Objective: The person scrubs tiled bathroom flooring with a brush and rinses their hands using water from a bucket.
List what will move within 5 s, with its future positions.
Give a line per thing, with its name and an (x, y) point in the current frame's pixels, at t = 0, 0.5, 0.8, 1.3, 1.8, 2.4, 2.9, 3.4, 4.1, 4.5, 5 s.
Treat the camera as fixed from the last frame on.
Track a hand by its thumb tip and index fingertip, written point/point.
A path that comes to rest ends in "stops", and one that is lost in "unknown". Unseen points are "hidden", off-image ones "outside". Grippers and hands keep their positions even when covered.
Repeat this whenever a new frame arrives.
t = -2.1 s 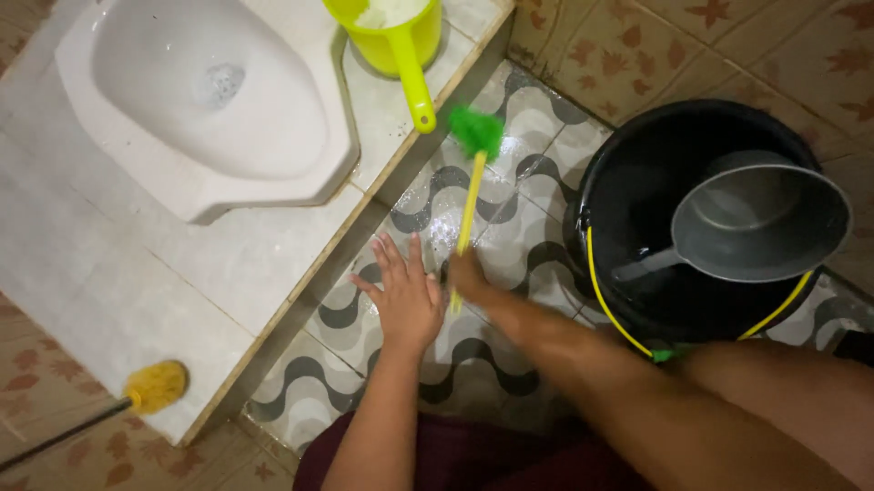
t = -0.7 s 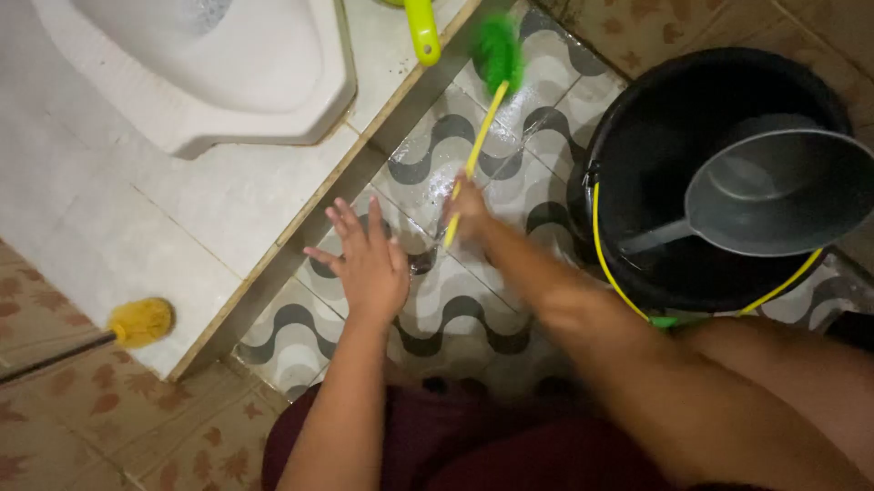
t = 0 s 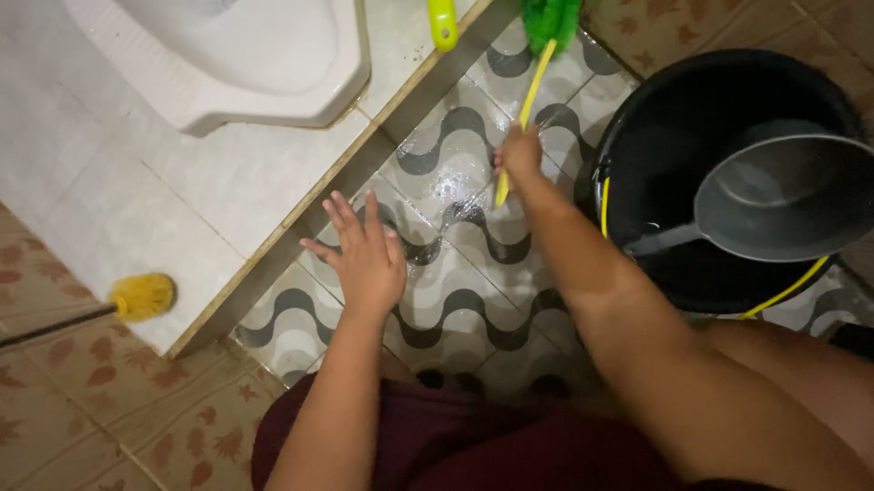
green brush with yellow handle: (537, 82) (512, 82) (465, 149) (497, 97) (503, 85) (444, 150) (446, 138) (431, 147) (487, 82) (483, 90) (494, 90)
right hand: (504, 132)/(504, 136) (472, 146)/(472, 160) (442, 204)/(445, 203) (458, 180)/(466, 180) (459, 174)/(465, 176) (432, 224)/(444, 213) (432, 215)/(435, 215) (421, 231)/(418, 227) (471, 165)/(466, 160) (477, 156)/(462, 174) (481, 159)/(473, 177)

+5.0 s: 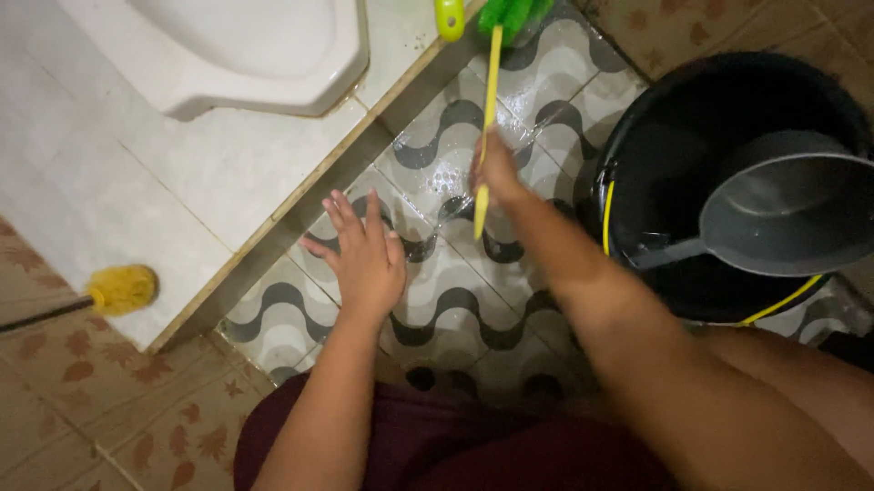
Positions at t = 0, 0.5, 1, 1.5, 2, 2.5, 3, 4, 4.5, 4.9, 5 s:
green brush with yellow handle: (493, 82) (471, 102) (457, 121) (465, 153) (443, 170) (412, 184) (420, 155) (469, 95) (435, 128) (448, 114) (408, 158)
left hand: (391, 236)/(371, 193) (395, 237)/(375, 194) (401, 235)/(382, 190) (437, 223)/(420, 179) (478, 214)/(458, 165) (326, 250)/(288, 201) (317, 255)/(271, 209) (322, 256)/(279, 214) (327, 252)/(287, 209) (483, 248)/(463, 207) (536, 230)/(514, 186)
right hand: (477, 152)/(468, 171) (461, 180)/(456, 194) (464, 175)/(460, 189) (469, 194)/(464, 207) (458, 227)/(456, 238) (425, 227)/(425, 237) (420, 213)/(419, 222) (449, 167)/(445, 176) (432, 199)/(429, 207) (443, 202)/(441, 208) (432, 227)/(432, 230)

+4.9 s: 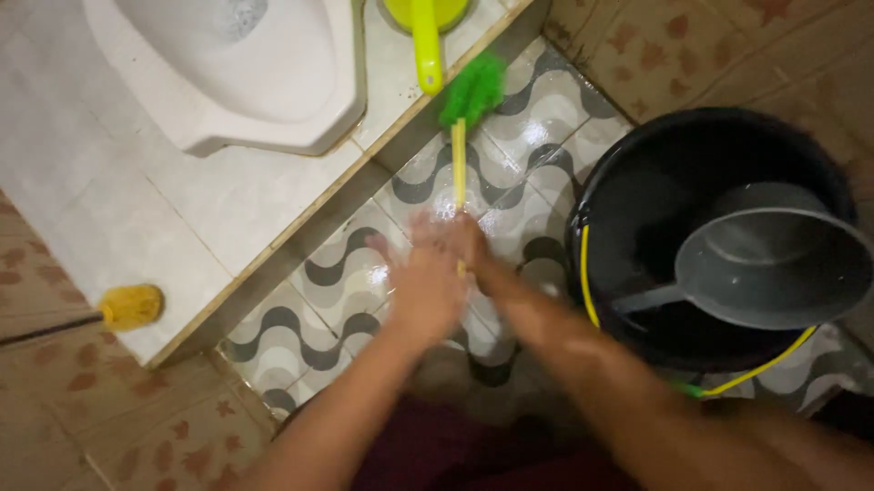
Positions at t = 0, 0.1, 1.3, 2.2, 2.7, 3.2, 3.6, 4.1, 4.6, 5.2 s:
green brush with yellow handle: (459, 153) (420, 193) (430, 224) (398, 252) (393, 259) (443, 210) (429, 211) (463, 168) (474, 151) (393, 248)
left hand: (465, 284)/(451, 244) (516, 271)/(499, 227) (595, 232)/(550, 184) (344, 303)/(291, 273) (343, 301)/(292, 273) (347, 304)/(300, 274) (355, 301)/(309, 271) (357, 301)/(311, 270) (354, 298)/(308, 269) (354, 293)/(310, 263)
right hand: (451, 234)/(450, 240) (440, 258)/(440, 260) (461, 279)/(463, 290) (410, 295)/(412, 302) (411, 299)/(413, 305) (437, 264)/(436, 272) (432, 269)/(431, 275) (440, 238)/(437, 245) (446, 228)/(442, 236) (405, 285)/(402, 297)

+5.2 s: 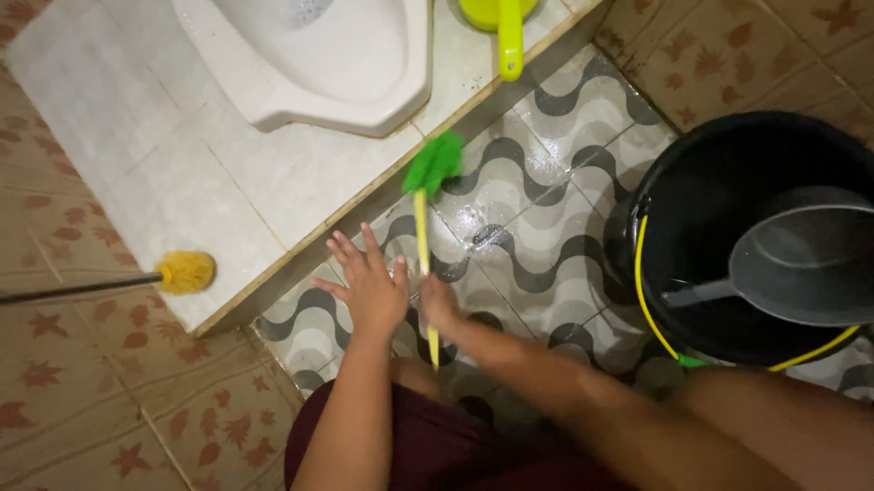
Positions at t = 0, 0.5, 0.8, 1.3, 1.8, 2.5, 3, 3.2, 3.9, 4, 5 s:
green brush with yellow handle: (422, 229) (423, 227) (460, 184) (434, 215) (439, 216) (494, 209) (579, 236) (569, 226) (535, 171) (504, 180) (440, 140)
left hand: (400, 260)/(360, 226) (403, 255)/(363, 222) (401, 254)/(362, 222) (405, 250)/(366, 217) (424, 245)/(386, 213) (422, 262)/(383, 228) (405, 331)/(393, 280) (411, 338)/(411, 287) (455, 385)/(436, 319) (468, 391)/(441, 326) (430, 348)/(384, 352)
right hand: (431, 266)/(426, 278) (427, 259)/(424, 271) (448, 226)/(441, 239) (446, 255)/(442, 263) (449, 259)/(447, 259) (500, 265)/(495, 256) (636, 303)/(618, 271) (636, 289)/(612, 251) (628, 241)/(601, 195) (607, 233)/(586, 195) (517, 156)/(519, 142)

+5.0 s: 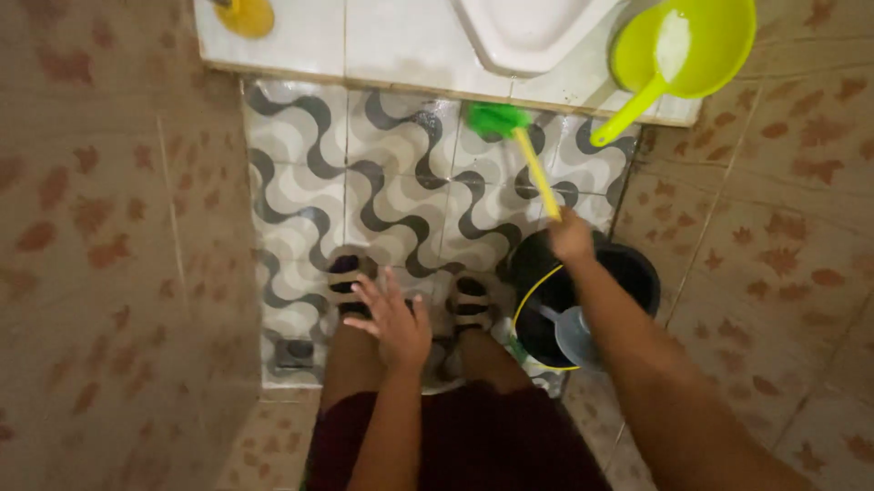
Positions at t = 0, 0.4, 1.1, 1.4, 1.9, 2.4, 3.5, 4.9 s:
green brush with yellow handle: (529, 154) (423, 127) (560, 164) (421, 110) (430, 112) (445, 134) (560, 223) (457, 119)
lime green plastic dipper: (676, 55) (676, 55) (676, 55) (676, 55) (676, 55) (676, 55) (442, 176) (377, 60)
left hand: (420, 296)/(387, 269) (424, 238)/(395, 202) (394, 243)/(359, 210) (403, 246)/(366, 215) (411, 244)/(375, 212) (447, 232)/(428, 194) (433, 247)/(431, 259) (381, 41)/(383, 49)
right hand: (554, 223)/(561, 214) (485, 203)/(492, 186) (573, 220)/(582, 209) (480, 180)/(489, 167) (478, 169)/(486, 153) (508, 201)/(511, 187) (579, 298)/(590, 280) (496, 187)/(503, 175)

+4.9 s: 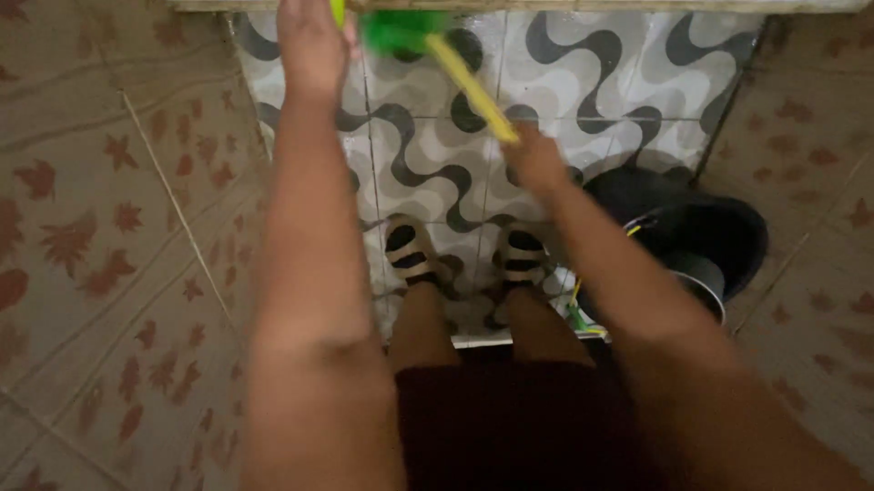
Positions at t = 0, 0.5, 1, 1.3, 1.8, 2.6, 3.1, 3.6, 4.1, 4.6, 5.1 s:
green brush with yellow handle: (453, 68) (455, 77) (471, 50) (395, 53) (405, 44) (490, 61) (519, 68) (525, 56) (509, 65) (490, 57) (460, 51)
left hand: outside (326, 196)/(291, 174) (347, 240)/(306, 218) (354, 239)/(315, 217) (354, 238)/(315, 216) (353, 237)/(308, 212) (355, 238)/(307, 213) (347, 231)/(299, 209) stops
right hand: (514, 147)/(522, 129) (514, 145)/(524, 128) (518, 123)/(534, 121) (443, 115)/(456, 112) (461, 115)/(477, 115) (535, 134)/(555, 132) (548, 145)/(562, 140) (564, 125)/(581, 127) (540, 129)/(564, 126) (521, 122)/(532, 116) (504, 118)/(524, 117)

